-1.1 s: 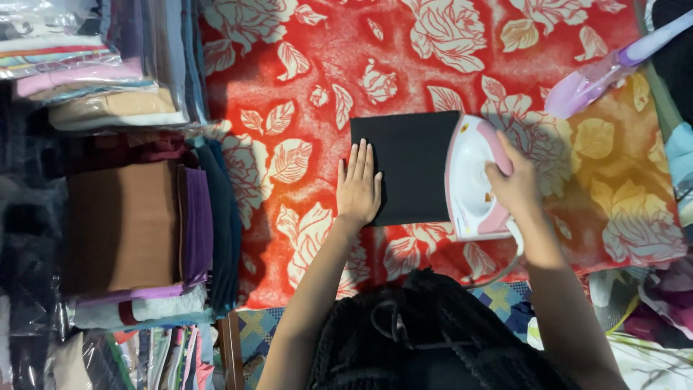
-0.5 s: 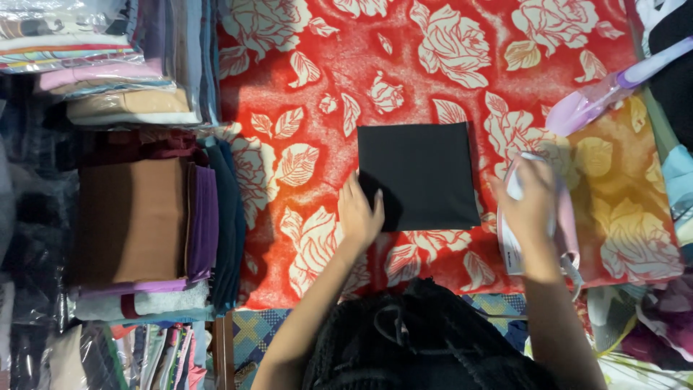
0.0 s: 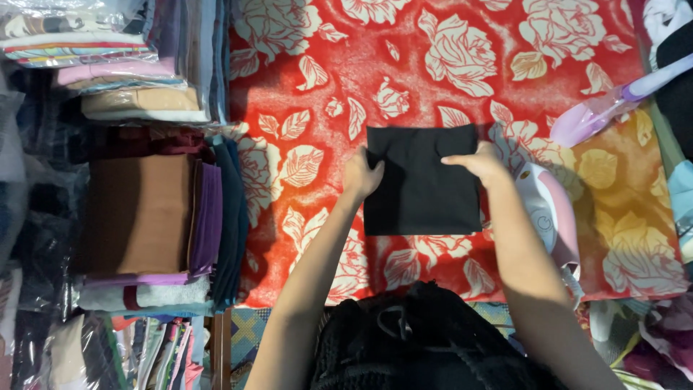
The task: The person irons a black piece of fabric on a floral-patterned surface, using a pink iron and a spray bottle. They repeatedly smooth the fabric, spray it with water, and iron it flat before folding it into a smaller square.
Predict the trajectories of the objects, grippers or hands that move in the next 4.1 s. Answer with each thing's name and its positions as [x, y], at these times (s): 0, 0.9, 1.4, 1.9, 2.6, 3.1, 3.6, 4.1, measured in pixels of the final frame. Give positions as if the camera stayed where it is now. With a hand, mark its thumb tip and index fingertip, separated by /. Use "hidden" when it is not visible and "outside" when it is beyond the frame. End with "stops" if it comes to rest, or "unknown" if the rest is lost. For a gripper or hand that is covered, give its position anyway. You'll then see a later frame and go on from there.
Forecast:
folded black fabric: [422, 180] [414, 174] [414, 174] [414, 174] [414, 174] [414, 174] [410, 175] [349, 182]
pink and white iron: [545, 220] [537, 224] [459, 150] [402, 189] [477, 186] [529, 210] [517, 217] [517, 217]
left hand: [383, 163]/[369, 157] [361, 232]/[369, 198] [346, 241]/[342, 196] [351, 213]/[345, 188] [393, 182]/[376, 156] [387, 199]/[360, 175] [384, 199]/[365, 197] [286, 178]/[272, 166]
right hand: [442, 165]/[459, 149] [547, 207]/[593, 186] [469, 138]/[478, 89] [390, 172]/[384, 141] [479, 167]/[483, 138] [539, 193]/[550, 150] [434, 190]/[461, 166] [389, 142]/[394, 149]

